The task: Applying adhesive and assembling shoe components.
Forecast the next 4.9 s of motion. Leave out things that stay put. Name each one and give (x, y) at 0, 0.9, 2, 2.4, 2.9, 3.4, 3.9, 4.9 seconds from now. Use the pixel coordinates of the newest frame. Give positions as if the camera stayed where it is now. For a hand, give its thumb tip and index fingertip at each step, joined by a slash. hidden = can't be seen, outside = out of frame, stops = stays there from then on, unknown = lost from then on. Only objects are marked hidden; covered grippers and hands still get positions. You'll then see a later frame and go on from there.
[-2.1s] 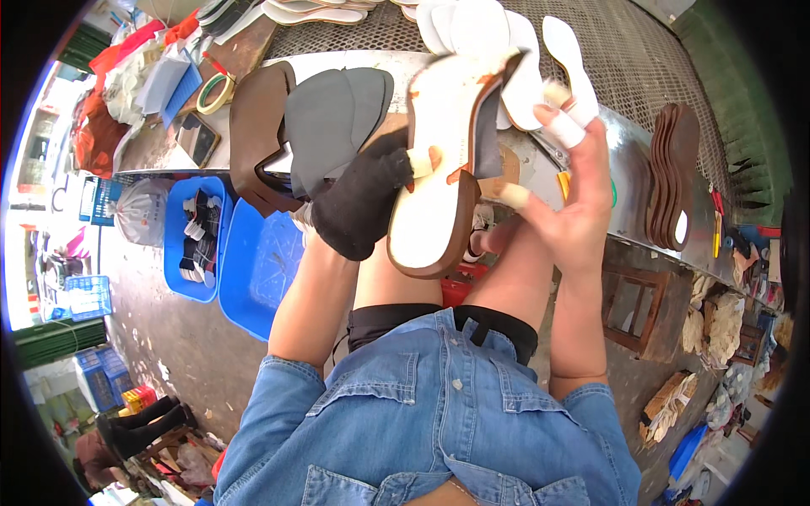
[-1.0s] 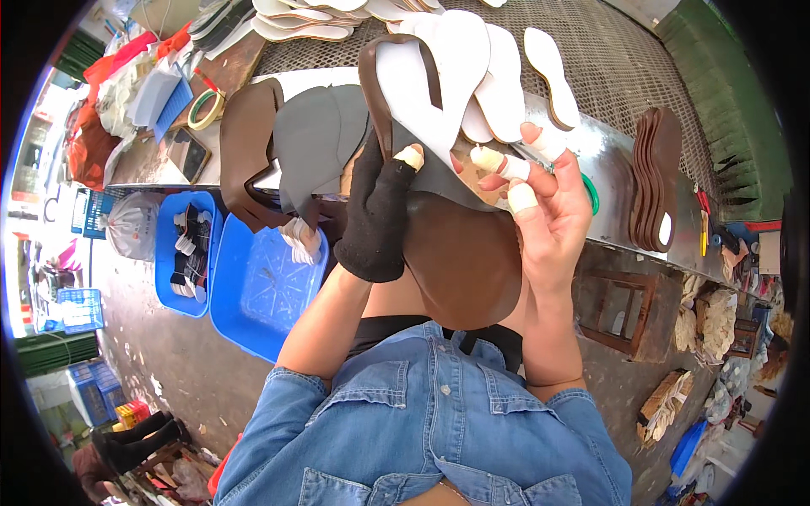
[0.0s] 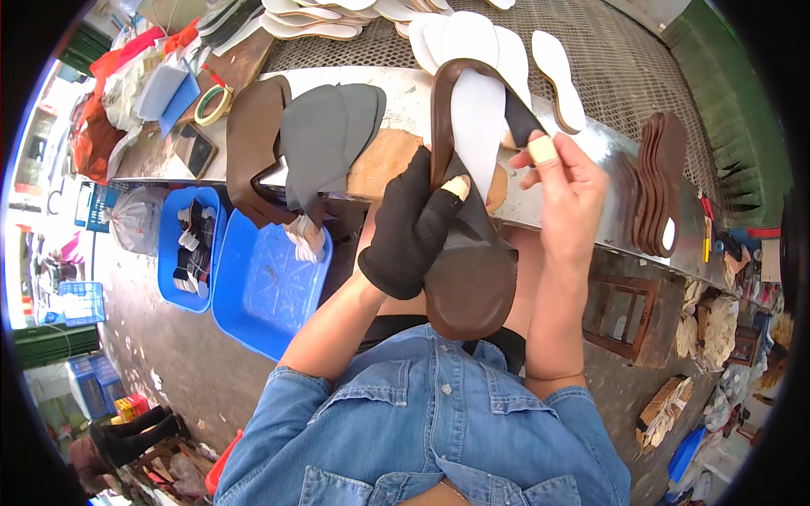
brown leather-covered insole: (471, 196) (483, 213) (433, 245) (376, 240) (384, 261) (371, 245) (357, 214) (339, 259)
green and yellow scissors: (587, 194) (587, 194) (587, 194) (587, 194) (587, 194) (587, 194) (548, 187) (478, 307)
left hand: (459, 189)/(456, 151) (470, 197)/(479, 164) (480, 241)/(481, 220) (470, 239)/(463, 159) (434, 220)/(457, 174) (402, 212)/(438, 178) (443, 264)/(454, 197) (383, 309)/(405, 266)
right hand: (522, 142)/(520, 153) (503, 156)/(507, 172) (509, 152)/(505, 171) (506, 170)/(488, 185) (491, 189)/(479, 203) (542, 186)/(513, 199) (560, 208)/(562, 195) (500, 324)/(506, 299)

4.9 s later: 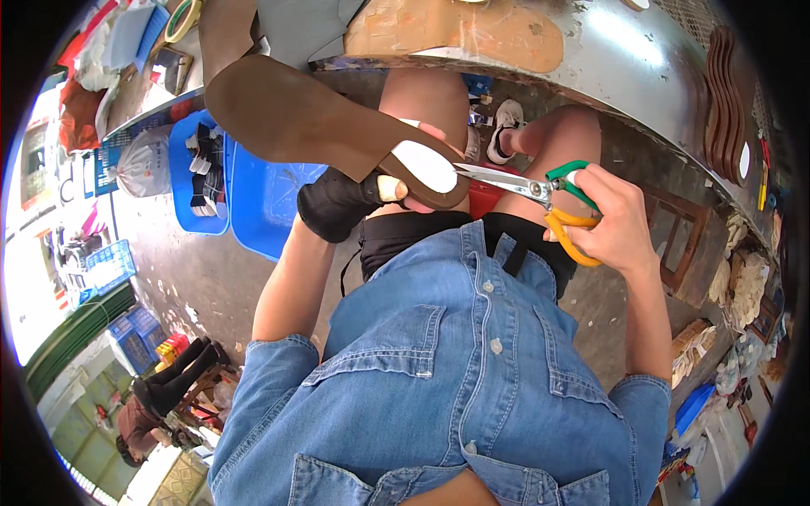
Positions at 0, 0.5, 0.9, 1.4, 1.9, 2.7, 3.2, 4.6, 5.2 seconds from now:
brown leather-covered insole: (335, 130) (316, 183) (317, 208) (317, 173) (451, 101) (549, 99) (547, 83) (587, 53) outside
green and yellow scissors: (542, 196) (535, 209) (521, 210) (534, 202) (654, 66) (699, 38) stops
left hand: (404, 196)/(436, 136) (427, 184)/(410, 133) (425, 183)/(409, 131) (433, 187)/(419, 129) (502, 239)/(568, 198) (527, 57)/(531, 69) (524, 90)/(523, 74) outside/(552, 2) (557, 32)/outside
right hand: (564, 224)/(574, 191) (532, 244)/(550, 208) (524, 245)/(547, 213) (540, 237)/(559, 200) (657, 89)/(677, 90) (598, 4)/(594, 16) (542, 15)/outside (634, 24)/outside (582, 37)/(549, 17)

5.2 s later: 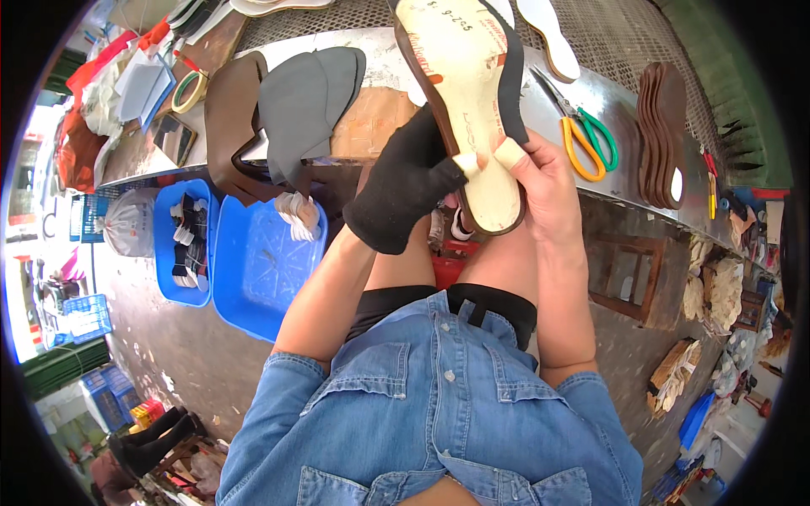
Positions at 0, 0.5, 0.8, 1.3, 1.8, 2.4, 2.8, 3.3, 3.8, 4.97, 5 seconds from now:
brown leather-covered insole: (471, 101) (416, 83) (412, 84) (427, 93) (433, 96) (463, 107) (456, 97) (472, 107) (477, 131) (464, 145) (461, 140)
left hand: (478, 149)/(471, 112) (465, 137)/(447, 99) (438, 118)/(445, 114) (402, 75)/(403, 53) (408, 68)/(435, 53) (436, 81)/(456, 71) (463, 143)/(423, 66) (479, 151)/(440, 50) (486, 170)/(452, 117) (449, 128)/(435, 128) (447, 126)/(433, 127)
right hand: (500, 144)/(479, 130) (478, 177)/(477, 137) (460, 177)/(478, 133) (480, 129)/(483, 100) (486, 129)/(477, 117) (464, 118)/(473, 122) (538, 111)/(557, 104) (539, 134)/(553, 124) (532, 152)/(541, 130) (473, 144)/(463, 145) (468, 156)/(460, 157)

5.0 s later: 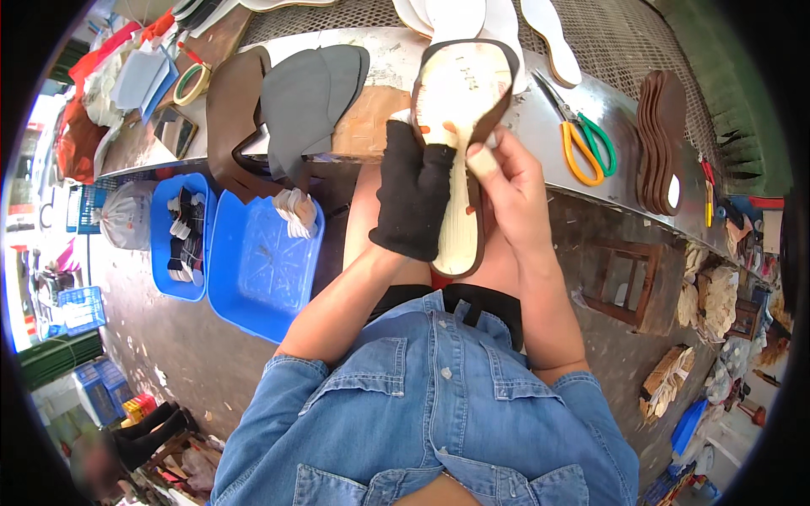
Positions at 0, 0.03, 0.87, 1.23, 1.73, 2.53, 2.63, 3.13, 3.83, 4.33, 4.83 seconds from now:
brown leather-covered insole: (462, 145) (458, 141) (484, 146) (479, 139) (473, 142) (488, 128) (483, 125) (491, 130) (666, 116) (673, 125) (673, 125)
dark gray leather cover piece: (297, 105) (297, 105) (297, 105) (297, 105) (297, 105) (297, 105) (297, 105) (297, 105) (297, 105) (314, 97) (288, 79)
left hand: (448, 129)/(433, 129) (445, 127)/(432, 127) (462, 118)/(454, 103) (433, 95)/(448, 89) (417, 76)/(443, 76) (490, 145)/(431, 70) (473, 124)/(425, 67) (506, 168)/(463, 101) (400, 147)/(409, 133) (278, 80)/(259, 71) (265, 84)/(273, 52)
right hand: (471, 145)/(461, 146) (465, 157)/(458, 158) (503, 117)/(492, 126) (488, 148)/(484, 140) (493, 218)/(470, 188) (504, 206)/(508, 177) (501, 211)/(507, 179) (508, 214)/(515, 180) (661, 149)/(682, 147) (472, 196)/(469, 178) (482, 106)/(499, 87)

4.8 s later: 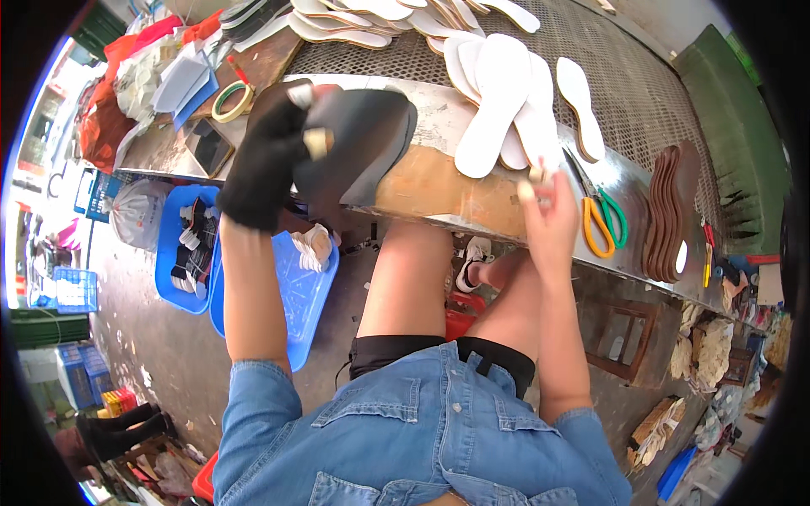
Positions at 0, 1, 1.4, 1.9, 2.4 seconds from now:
dark gray leather cover piece: (352, 137) (493, 184) (486, 189) (481, 170) (475, 151)
white insole with printed beige underside: (494, 104) (599, 200) (520, 234) (517, 237) (528, 184)
left hand: (334, 141)/(340, 105) (456, 157)/(471, 153) (469, 163)/(488, 162) (472, 184)/(486, 172) (494, 209)/(503, 184)
right hand: (519, 185)/(536, 168) (612, 211)/(603, 182) (546, 251)/(537, 235) (536, 254)/(528, 237) (550, 243)/(537, 234)

